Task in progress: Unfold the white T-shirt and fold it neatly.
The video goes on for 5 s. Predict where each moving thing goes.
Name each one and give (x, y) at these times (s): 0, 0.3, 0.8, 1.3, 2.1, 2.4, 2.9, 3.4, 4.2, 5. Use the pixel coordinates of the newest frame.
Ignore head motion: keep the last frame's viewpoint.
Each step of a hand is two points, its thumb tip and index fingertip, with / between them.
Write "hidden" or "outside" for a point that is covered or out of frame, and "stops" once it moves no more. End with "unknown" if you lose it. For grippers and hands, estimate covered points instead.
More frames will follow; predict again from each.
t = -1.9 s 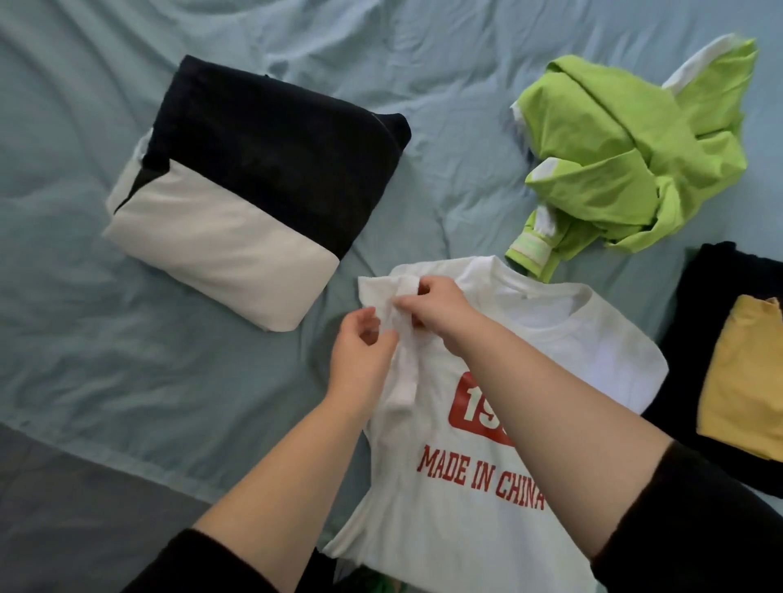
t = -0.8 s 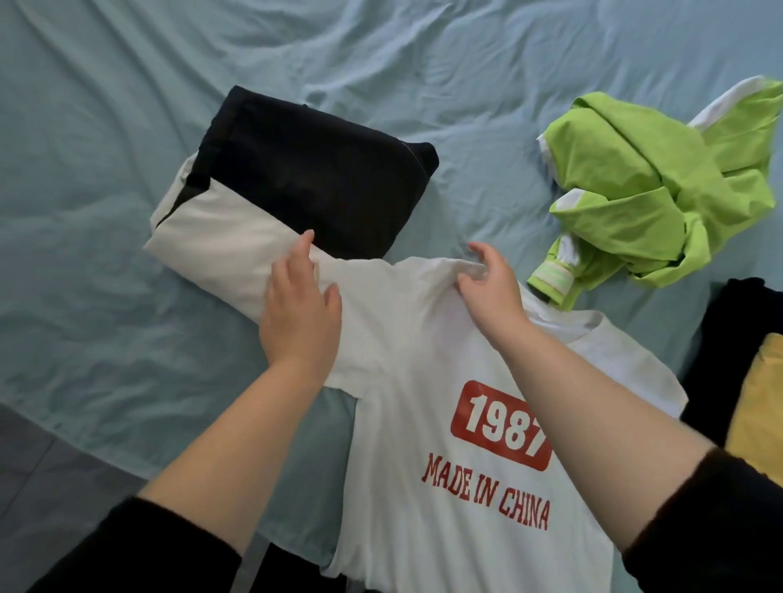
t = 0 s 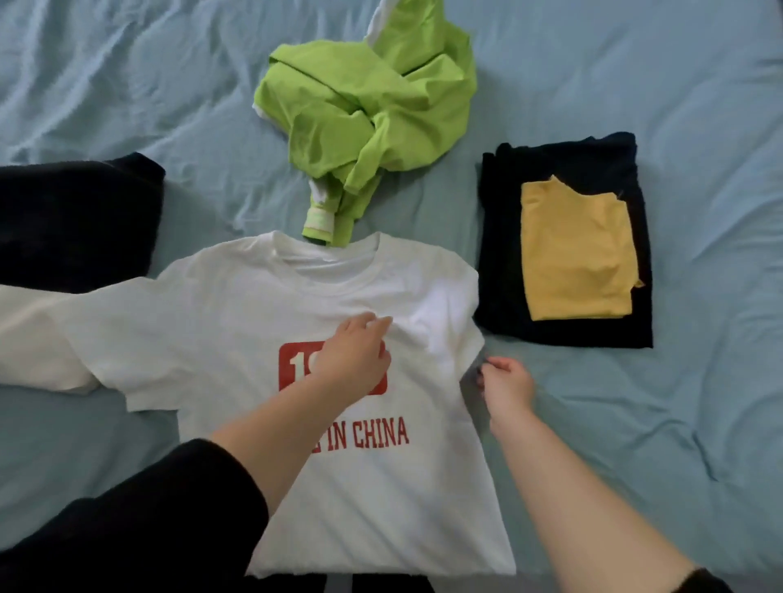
white T-shirt with red print: (339, 416) (342, 418) (367, 404) (360, 406) (348, 404) (348, 404) (348, 404) (348, 404) (356, 447) (354, 460)
left hand: (385, 346)/(389, 310) (475, 297)/(467, 243) (491, 247)/(449, 260) (506, 280)/(484, 280) (450, 374)/(417, 308) (446, 376)/(413, 318) outside/(378, 513) outside outside outside
right hand: (480, 368)/(477, 362) (452, 337)/(460, 345) (535, 307)/(528, 289) (507, 336)/(512, 345) (452, 394)/(453, 350) (447, 411)/(462, 366) (467, 587)/(466, 540) (486, 585)/(486, 574) outside outside

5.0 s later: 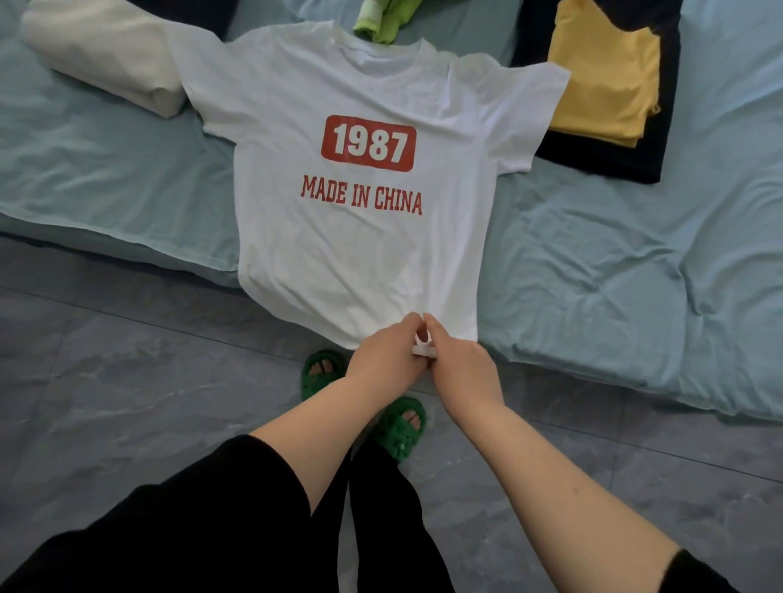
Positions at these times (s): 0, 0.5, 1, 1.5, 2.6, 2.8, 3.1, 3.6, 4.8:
white T-shirt with red print: (363, 186) (360, 187) (355, 179) (360, 212) (367, 147) (368, 145) (368, 143) (365, 134) (406, 117)
left hand: (422, 351)/(421, 343) (302, 323)/(303, 317) (170, 316)/(178, 315) (175, 348)/(193, 356) (244, 54)/(260, 56) (246, 53)/(263, 52) (254, 54)/(254, 29) (316, 90)/(305, 51) (537, 90)/(534, 70)
right hand: (442, 350)/(426, 310) (479, 322)/(460, 323) (500, 322)/(466, 313) (509, 373)/(481, 382) (505, 65)/(501, 77) (504, 66)/(500, 79) (494, 79)/(502, 70) (424, 110)/(448, 90) (520, 171)/(520, 173)

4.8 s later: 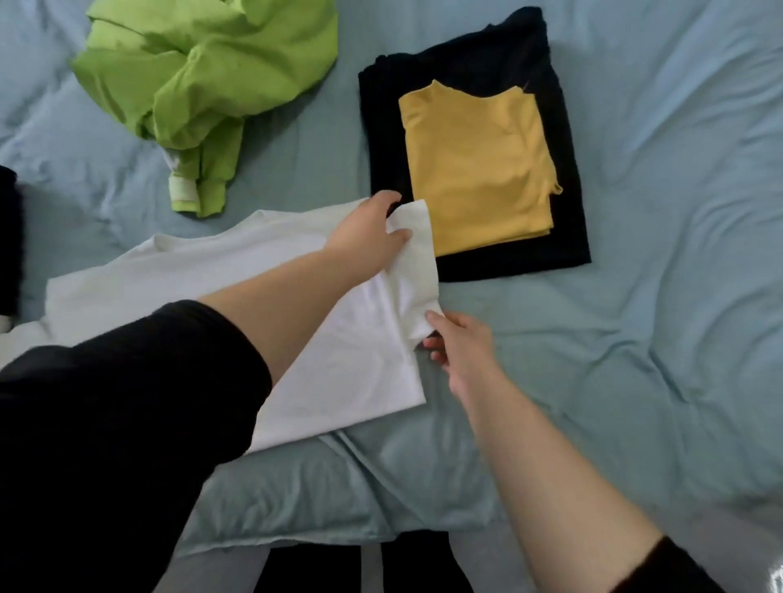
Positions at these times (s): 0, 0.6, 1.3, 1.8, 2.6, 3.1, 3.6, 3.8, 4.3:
white T-shirt with red print: (263, 324) (303, 330) (258, 329) (265, 340) (217, 336) (226, 344) (189, 364) (167, 384) (146, 387)
left hand: (409, 227)/(399, 195) (450, 220)/(444, 219) (381, 265)/(351, 273) (374, 225)/(371, 237) (310, 292)/(300, 268) (98, 409)/(98, 410) (65, 410)/(59, 417) (53, 443)/(34, 456) (31, 446)/outside
right hand: (427, 313)/(428, 314) (442, 330)/(437, 326) (420, 336)/(428, 331) (434, 376)/(419, 354) (389, 379)/(391, 332) (182, 405)/(170, 378) (26, 347)/(29, 331) (21, 345)/(6, 348) outside

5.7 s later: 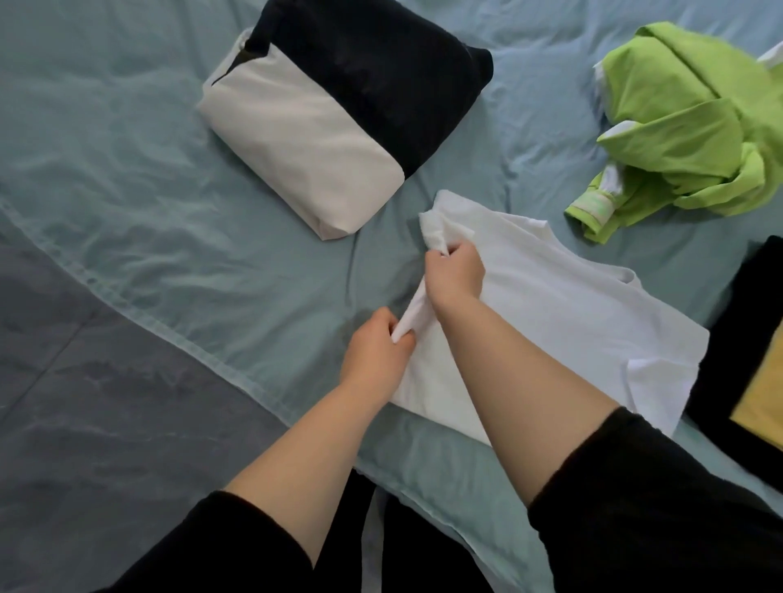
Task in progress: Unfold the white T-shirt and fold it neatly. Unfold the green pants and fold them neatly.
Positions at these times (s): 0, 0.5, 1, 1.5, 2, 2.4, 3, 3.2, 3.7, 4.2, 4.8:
white T-shirt with red print: (538, 336) (501, 331) (540, 356) (553, 363) (532, 357) (532, 357) (531, 346) (506, 257) (344, 99) stops
left hand: (407, 330)/(395, 339) (379, 336)/(373, 335) (567, 417)/(578, 414) (580, 363)/(577, 342) (528, 384)/(542, 332) (480, 402)/(426, 347) (495, 280)/(511, 280) (503, 125)/(525, 125) (264, 35)/(273, 5) (314, 182)/(320, 84) (523, 284)/(469, 209)
right hand: (435, 255)/(434, 257) (418, 252)/(411, 246) (619, 331)/(618, 330) (641, 353)/(656, 316) (540, 386)/(561, 344) (592, 435)/(615, 406) (585, 365)/(581, 349) (584, 251)/(579, 231) (376, 138)/(427, 143) (305, 181)/(373, 110) (555, 294)/(573, 265)

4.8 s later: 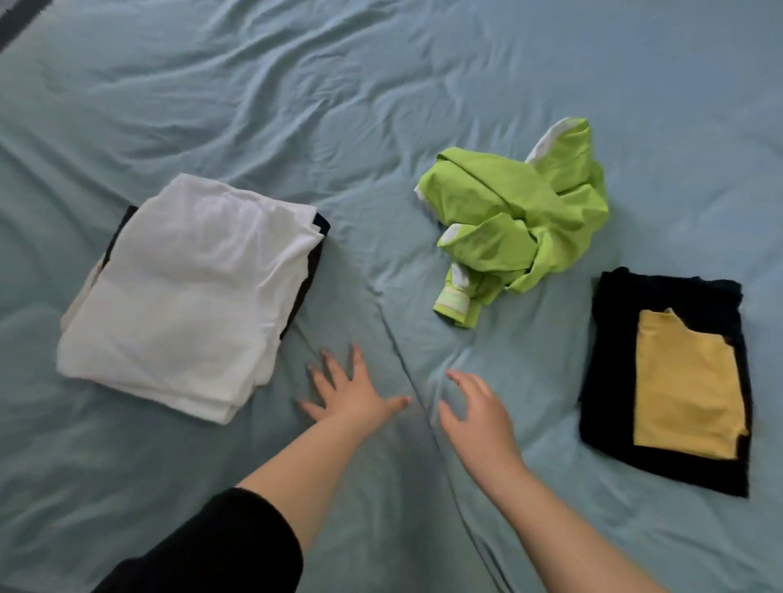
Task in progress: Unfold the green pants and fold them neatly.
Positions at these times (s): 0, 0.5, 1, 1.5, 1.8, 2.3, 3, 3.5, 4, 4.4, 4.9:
green pants with white stripes: (514, 214) (507, 234) (454, 393) (459, 492) (458, 500) (494, 506) (501, 457) (511, 308) (482, 301) (490, 297) (490, 308)
left hand: (416, 397)/(351, 339) (453, 384)/(351, 340) (479, 417)/(427, 341) (405, 450)/(429, 445) (417, 469)/(392, 454) (421, 415)/(428, 417) (437, 349)/(438, 338) (453, 289)/(408, 240) (435, 351)/(422, 339) (339, 493)/(361, 455) (376, 564)/(413, 519)
right hand: (441, 402)/(450, 367) (490, 309)/(484, 308) (448, 484)/(463, 502) (544, 468)/(537, 483) (507, 448)/(485, 470) (591, 471)/(595, 453) (606, 388)/(604, 387) (551, 320)/(550, 295) (459, 431)/(461, 382) (557, 456)/(542, 435) (366, 484)/(377, 466)

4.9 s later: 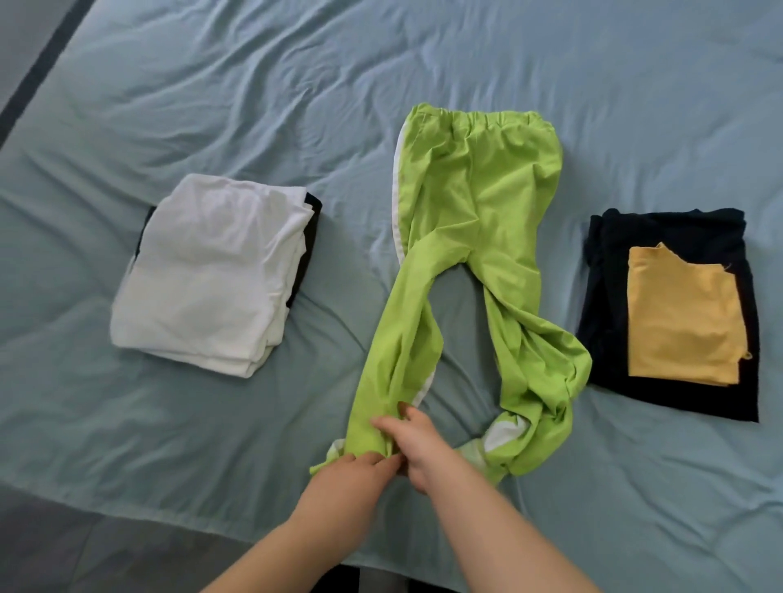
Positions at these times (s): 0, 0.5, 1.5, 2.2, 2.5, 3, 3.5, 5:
green pants with white stripes: (465, 257) (452, 282) (451, 357) (457, 322) (468, 318) (483, 363) (502, 402) (465, 359)
left hand: (375, 480)/(407, 445) (365, 423)/(379, 454) (332, 549)/(331, 550) (485, 486)/(481, 449) (506, 476)/(499, 456) (527, 590)/(521, 577) (580, 590)/(582, 574) (447, 547)/(447, 497)
right hand: (366, 420)/(379, 409) (393, 473)/(361, 469) outside/(424, 591) (529, 460)/(522, 460) (532, 479)/(532, 479) outside/(616, 569) (659, 581)/(650, 563) (515, 556)/(510, 539)

